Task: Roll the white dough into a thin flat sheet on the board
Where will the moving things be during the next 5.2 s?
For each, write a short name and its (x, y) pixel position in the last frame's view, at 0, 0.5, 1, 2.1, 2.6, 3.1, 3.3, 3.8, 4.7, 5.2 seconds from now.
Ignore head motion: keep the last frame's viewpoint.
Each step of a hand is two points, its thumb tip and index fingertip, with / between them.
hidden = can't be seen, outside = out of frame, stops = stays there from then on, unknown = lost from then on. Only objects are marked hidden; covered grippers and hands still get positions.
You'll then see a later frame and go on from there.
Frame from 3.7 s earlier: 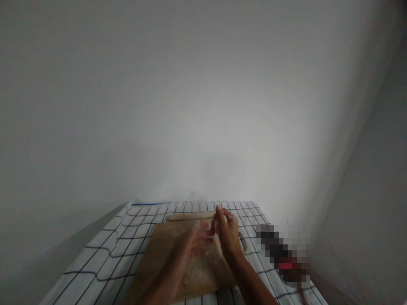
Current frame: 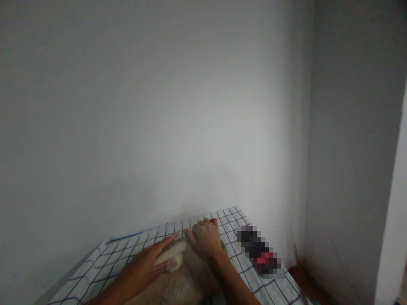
white dough: (176, 261) (173, 265) (181, 261) (183, 257) stops
wooden rolling pin: (179, 247) (169, 259) (177, 253) (176, 257) (178, 266) (179, 258) (179, 263) (178, 273) (178, 267) (181, 264)
right hand: (187, 229)/(193, 236) (183, 239)/(191, 246) (194, 237)/(196, 243) (192, 236)/(195, 240) (192, 248)/(191, 251) (192, 237)/(191, 240) (193, 243)/(191, 243) (192, 252)/(190, 255) (191, 243)/(190, 243) (192, 241)/(191, 242)

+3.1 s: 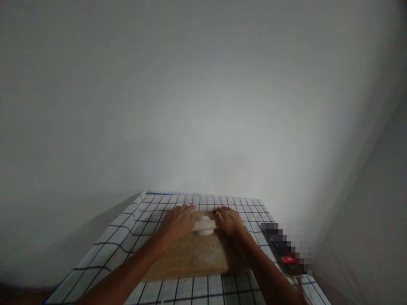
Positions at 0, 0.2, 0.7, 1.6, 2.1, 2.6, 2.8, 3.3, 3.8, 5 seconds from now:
white dough: (205, 226) (205, 229) (206, 228) (205, 227) (206, 227) (206, 223) (206, 221) (207, 226) (205, 220) (212, 222)
wooden rolling pin: (203, 225) (204, 230) (204, 238) (204, 233) (206, 232) (206, 226) (206, 224) (206, 238) (203, 222) (199, 252)
left hand: (191, 216)/(194, 210) (192, 222)/(195, 219) (190, 232)/(195, 229) (193, 228)/(197, 221) (195, 225)/(197, 218) (196, 212)/(199, 206) (196, 213)/(198, 209) (194, 234)/(199, 228) (195, 211)/(195, 210) (216, 219)/(214, 214)
right hand: (218, 213)/(215, 214) (219, 218)/(215, 217) (220, 225)/(216, 227) (218, 218)/(215, 217) (219, 216)/(216, 216) (217, 209)/(214, 208) (217, 212)/(214, 212) (220, 227)/(215, 226) (216, 205)/(216, 209) (212, 257)/(217, 245)

